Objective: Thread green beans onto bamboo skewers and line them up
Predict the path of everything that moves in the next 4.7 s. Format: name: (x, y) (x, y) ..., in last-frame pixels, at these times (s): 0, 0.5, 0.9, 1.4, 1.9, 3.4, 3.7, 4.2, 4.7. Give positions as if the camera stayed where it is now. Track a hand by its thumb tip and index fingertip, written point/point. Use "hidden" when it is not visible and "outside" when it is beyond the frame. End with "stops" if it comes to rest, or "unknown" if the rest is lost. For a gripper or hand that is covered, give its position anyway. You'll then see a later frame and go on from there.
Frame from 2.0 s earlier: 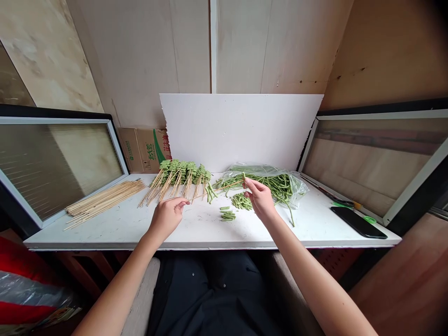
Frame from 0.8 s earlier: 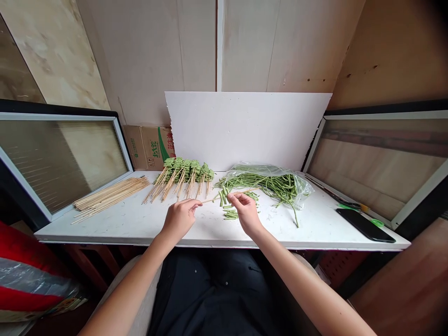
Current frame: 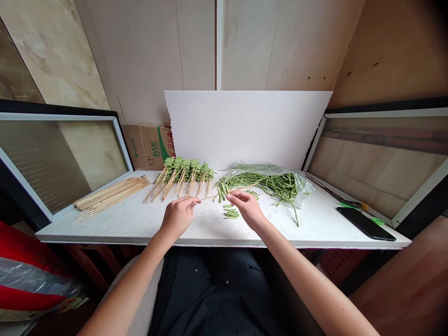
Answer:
short green bean piece: hidden hidden hidden hidden (230, 209) (249, 181) stops
right hand: (228, 196)/(228, 197) (228, 196)/(229, 199) (230, 194)/(227, 191) (231, 209)/(225, 208) (232, 206)/(228, 206) (250, 181)/(247, 180) (250, 182)/(247, 180) (250, 182)/(246, 181) (249, 183)/(248, 184)

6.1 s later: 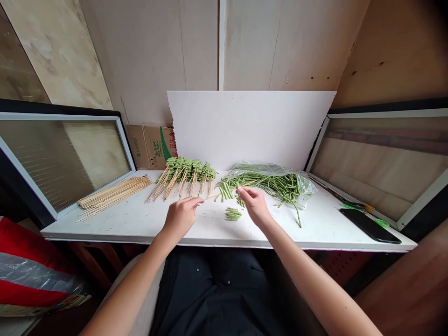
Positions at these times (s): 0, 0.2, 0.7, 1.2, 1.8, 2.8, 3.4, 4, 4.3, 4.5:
short green bean piece: (237, 189) (233, 191) (231, 191) (223, 188) stops
short green bean piece: hidden hidden hidden (232, 210) (244, 186) (252, 182) (251, 182) (247, 185) (248, 182) (249, 181)
right hand: (239, 188)/(238, 190) (234, 191)/(232, 195) (233, 192)/(231, 197) (234, 209)/(233, 210) (246, 186)/(242, 187) (252, 183)/(248, 182) (251, 184)/(248, 184) (248, 185)/(245, 186) (251, 184)/(247, 183) (251, 183)/(249, 185)

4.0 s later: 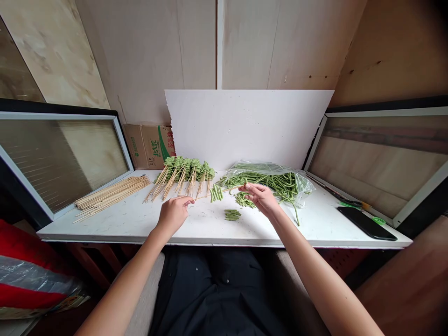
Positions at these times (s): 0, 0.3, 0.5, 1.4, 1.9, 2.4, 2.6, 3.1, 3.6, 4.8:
short green bean piece: (246, 184) (246, 181) (248, 180) (231, 192) (223, 185) stops
short green bean piece: hidden hidden hidden hidden (231, 209) (238, 197) (243, 186) (248, 179) stops
right hand: (247, 184)/(244, 185) (249, 183)/(245, 182) (249, 182)/(247, 184) (231, 192)/(232, 197) (230, 205)/(230, 206) (234, 198)/(234, 196) (244, 187)/(242, 187) (249, 184)/(246, 183) stops

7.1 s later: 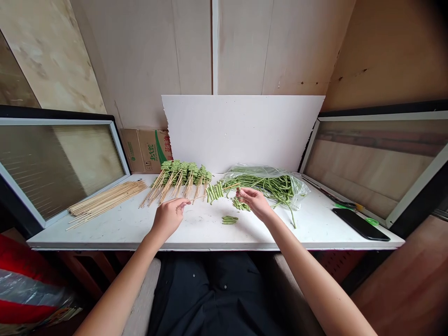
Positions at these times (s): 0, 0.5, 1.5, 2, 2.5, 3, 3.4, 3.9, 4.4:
short green bean piece: (238, 191) (245, 185) (244, 186) (243, 185) (243, 184) (224, 188) stops
short green bean piece: hidden hidden hidden hidden hidden hidden (230, 217) (238, 195) (241, 184)
right hand: (239, 192)/(236, 191) (247, 187)/(243, 187) (244, 188)/(242, 187) (245, 185)/(241, 186) (242, 187)/(239, 189) (230, 198)/(227, 198) (234, 216)/(232, 218) (236, 195)/(235, 193) (244, 186)/(240, 186)

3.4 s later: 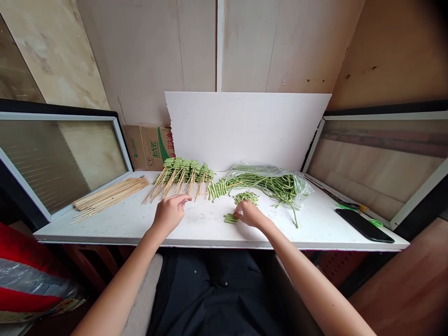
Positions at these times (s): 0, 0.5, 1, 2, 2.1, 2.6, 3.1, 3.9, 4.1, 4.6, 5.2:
short green bean piece: (232, 215) (240, 193) (244, 182) (243, 183) (244, 182) (246, 181) (243, 183) (243, 184) (234, 189) (226, 186) (226, 187)
short green bean piece: hidden hidden hidden hidden hidden hidden hidden hidden hidden (231, 216) (233, 198)
right hand: (236, 215)/(234, 216) (239, 194)/(237, 192) (247, 185)/(242, 184) (246, 186)/(243, 187) (246, 185)/(243, 185) (246, 184)/(245, 187) (242, 187)/(242, 190) (241, 188)/(241, 191) (235, 192)/(235, 195) (231, 212)/(229, 213) (231, 200)/(231, 199)

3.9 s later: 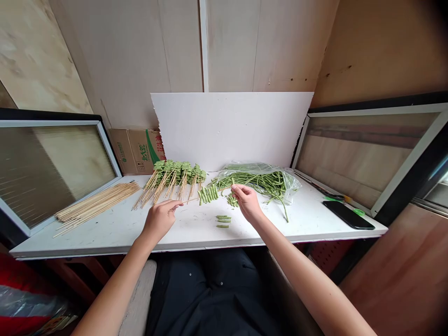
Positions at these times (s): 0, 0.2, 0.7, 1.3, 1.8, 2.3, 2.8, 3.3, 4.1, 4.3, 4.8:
short green bean piece: (233, 183) (224, 189) (217, 186) (217, 187) (219, 189) (219, 188) (219, 189) (219, 191) (218, 190) (217, 190) hidden
short green bean piece: hidden hidden (224, 216) (224, 198) (238, 184) (237, 183) (236, 183) (232, 185) (233, 184) (231, 183) (222, 185)
right hand: (231, 187)/(231, 190) (225, 191)/(226, 195) (223, 211)/(221, 212) (222, 200)/(222, 198) (238, 185)/(236, 186) (238, 184)/(235, 183) (237, 184)/(234, 184) (235, 185)/(231, 188) (233, 185)/(232, 188) (232, 186)/(231, 188) (225, 194)/(222, 197)

